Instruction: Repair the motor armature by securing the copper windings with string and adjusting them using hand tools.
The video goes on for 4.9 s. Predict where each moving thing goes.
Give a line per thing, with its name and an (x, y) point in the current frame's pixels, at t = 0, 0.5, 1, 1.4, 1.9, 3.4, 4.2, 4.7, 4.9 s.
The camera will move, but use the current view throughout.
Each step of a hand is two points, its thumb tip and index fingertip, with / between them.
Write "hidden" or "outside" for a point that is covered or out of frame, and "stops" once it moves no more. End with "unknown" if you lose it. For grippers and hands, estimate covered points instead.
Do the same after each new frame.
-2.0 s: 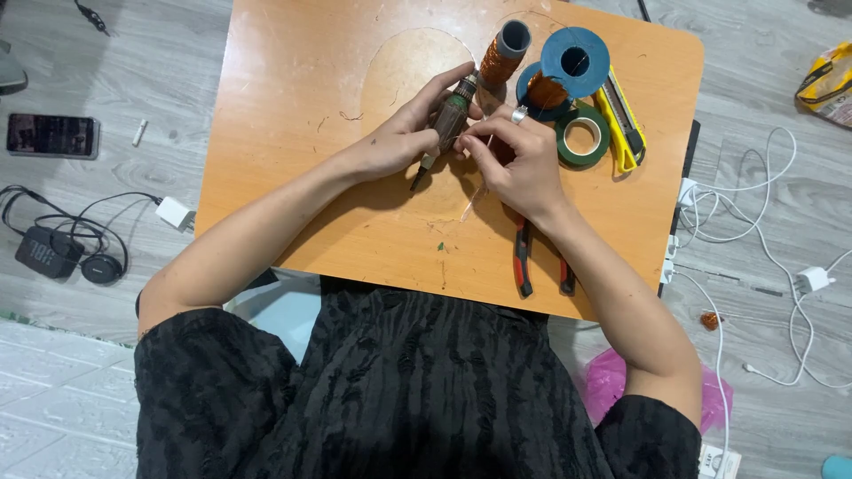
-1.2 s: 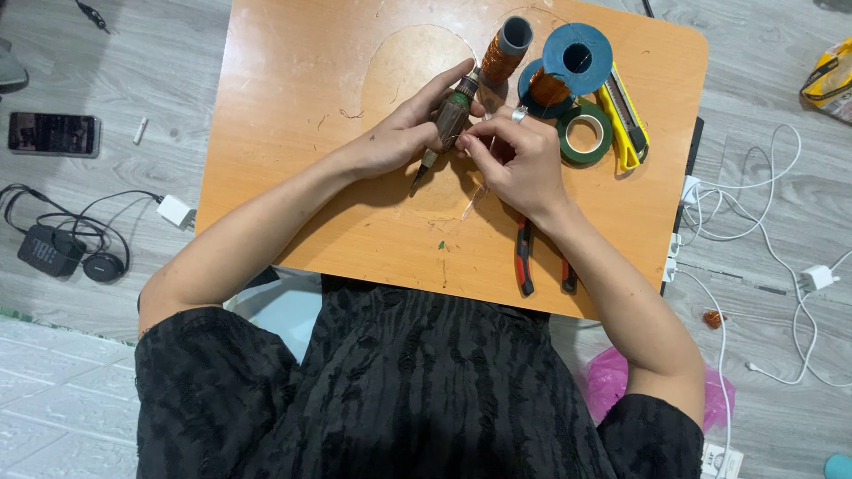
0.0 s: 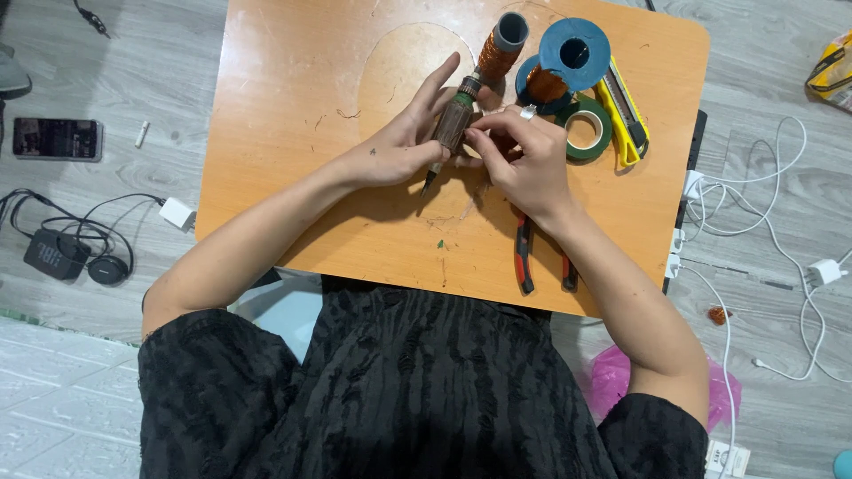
motor armature with copper windings: (453, 125) (463, 145) (463, 146) (463, 147) (467, 154) (460, 102) (469, 123) stops
left hand: (447, 154)/(462, 50) (458, 169)/(476, 72) (455, 166)/(488, 99) (463, 170)/(482, 85) (466, 181)/(461, 67) (452, 101)/(479, 90) (464, 123)/(481, 79) (459, 150)/(485, 83) (465, 149)/(482, 83)
right hand: (468, 130)/(473, 132) (486, 116)/(495, 116) (489, 118)/(497, 122) (487, 124)/(494, 120) (497, 142)/(495, 142) (501, 117)/(508, 122) (491, 124)/(504, 125) stops

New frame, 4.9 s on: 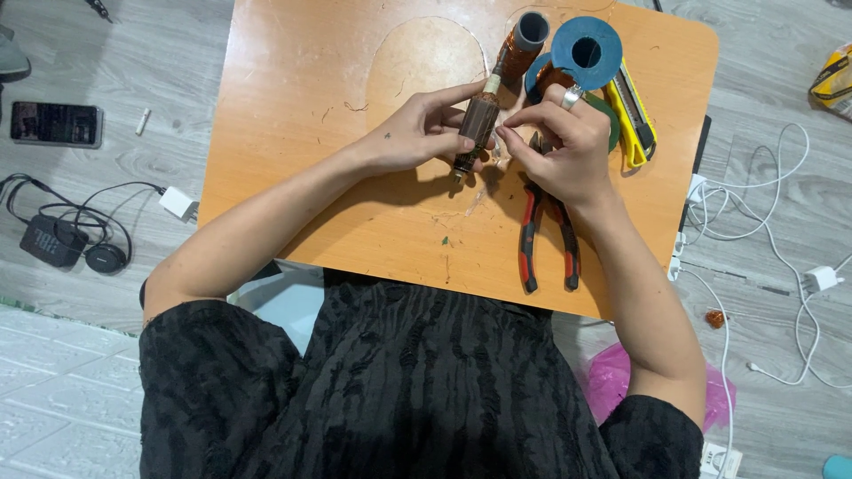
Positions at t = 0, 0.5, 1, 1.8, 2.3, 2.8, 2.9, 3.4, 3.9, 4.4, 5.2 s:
motor armature with copper windings: (478, 121) (481, 120) (484, 132) (488, 127) (489, 129) (491, 131) (491, 134) (475, 111) (483, 124) (484, 128) (486, 133)
left hand: (472, 144)/(490, 78) (474, 145)/(492, 77) (475, 155)/(501, 97) (479, 149)/(492, 122) (479, 152)/(504, 129) (478, 155)/(501, 102) (478, 154)/(504, 99) (470, 140)/(491, 64) (476, 154)/(501, 94) (479, 153)/(503, 98) (476, 156)/(508, 109)
right hand: (498, 122)/(510, 123) (501, 117)/(513, 118) (503, 113)/(512, 116) (521, 108)/(526, 113) (520, 104)/(525, 109) (517, 111)/(525, 114) (516, 113)/(524, 114) (521, 114)/(531, 118) (510, 117)/(517, 118) (509, 119)/(516, 118) (507, 114)/(514, 107)

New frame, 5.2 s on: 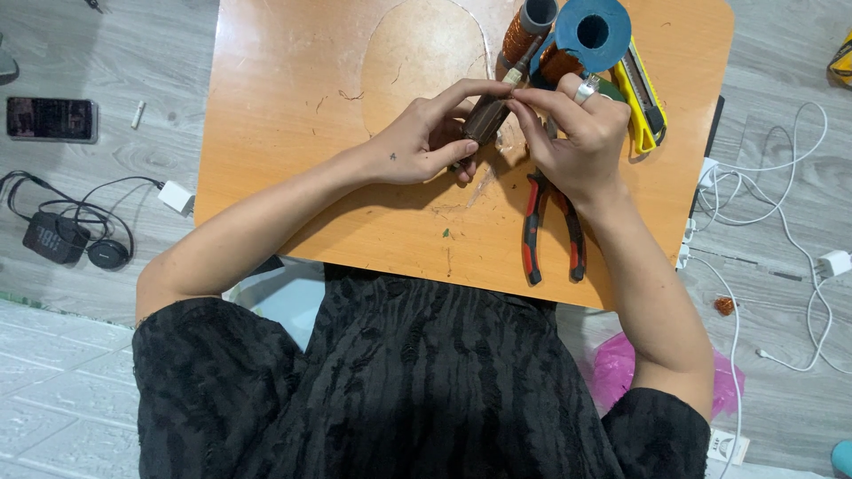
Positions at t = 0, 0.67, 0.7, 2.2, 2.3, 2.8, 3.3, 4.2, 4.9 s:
motor armature with copper windings: (486, 117) (486, 115) (486, 115) (483, 106) (480, 102) (475, 92) stops
left hand: (476, 141)/(509, 91) (475, 137)/(503, 109) (475, 138)/(502, 111) (475, 126)/(498, 102) (475, 122)/(495, 98) (469, 116)/(486, 86) (469, 116)/(488, 86) (469, 121)/(492, 92) (468, 122)/(492, 95)
right hand: (508, 96)/(516, 88) (516, 89)/(523, 95) (516, 88)/(523, 94) (520, 86)/(527, 92) (519, 90)/(524, 94) (541, 96)/(505, 80) (519, 104)/(501, 85) (547, 106)/(504, 82) (530, 93)/(505, 82)

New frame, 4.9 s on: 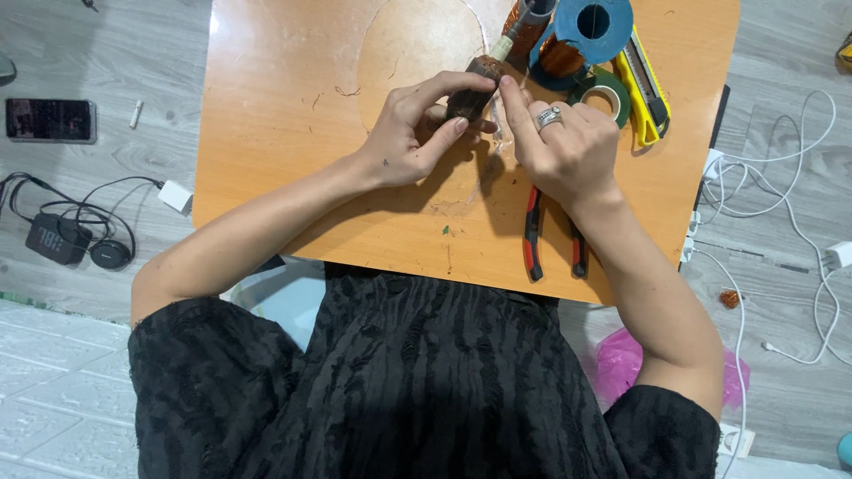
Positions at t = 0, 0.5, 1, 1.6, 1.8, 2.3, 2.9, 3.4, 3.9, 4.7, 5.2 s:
left hand: (467, 117)/(490, 89) (467, 117)/(488, 72) (469, 123)/(493, 73) (474, 129)/(473, 49) (470, 132)/(488, 95) (476, 134)/(486, 90) (472, 119)/(469, 64) (473, 110)/(464, 55) (473, 110)/(469, 57) (475, 116)/(476, 66) (473, 121)/(478, 50)
right hand: (529, 85)/(504, 74) (510, 115)/(502, 89) (508, 118)/(499, 93) (507, 119)/(493, 93) (504, 119)/(491, 94) (502, 117)/(490, 100) (498, 124)/(480, 105) (492, 124)/(477, 109) (506, 115)/(490, 105) (491, 109)/(497, 109) (488, 111)/(496, 110)

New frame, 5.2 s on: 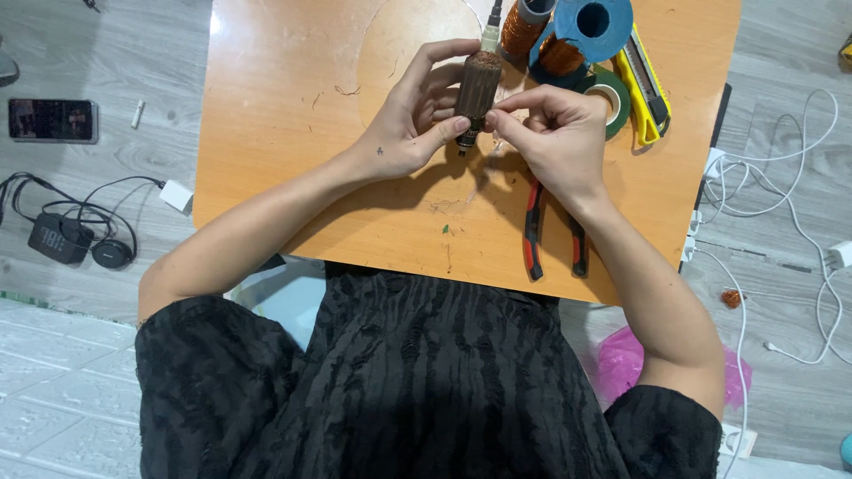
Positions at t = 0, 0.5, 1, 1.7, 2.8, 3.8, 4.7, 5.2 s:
left hand: (473, 120)/(478, 49) (473, 116)/(475, 46) (473, 115)/(464, 45) (474, 120)/(473, 58) (473, 124)/(490, 61) (468, 97)/(491, 65) (470, 92)/(475, 54) (472, 95)/(477, 54)

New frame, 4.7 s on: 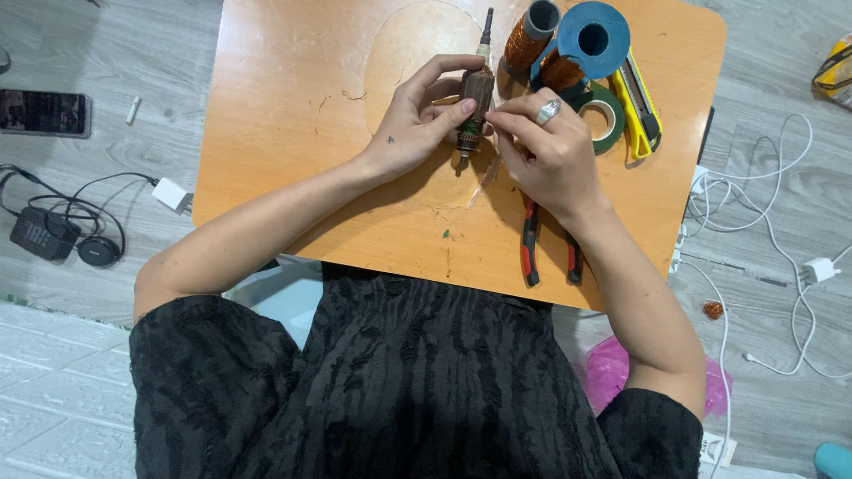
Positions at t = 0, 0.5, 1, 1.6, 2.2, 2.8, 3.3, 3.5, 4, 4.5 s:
left hand: (478, 103)/(483, 66) (479, 105)/(485, 67) (486, 115)/(492, 73) (492, 140)/(489, 65) (488, 126)/(492, 64) (486, 119)/(493, 68) (486, 119)/(493, 68) (487, 121)/(494, 68) (489, 126)/(497, 78) (490, 128)/(496, 82)
right hand: (496, 119)/(490, 114) (494, 118)/(489, 114) (522, 104)/(506, 106) (490, 119)/(497, 112) (495, 111)/(501, 113) (500, 110)/(509, 121) (509, 107)/(515, 121) (510, 106)/(518, 123) (515, 106)/(523, 125) (505, 111)/(502, 100)

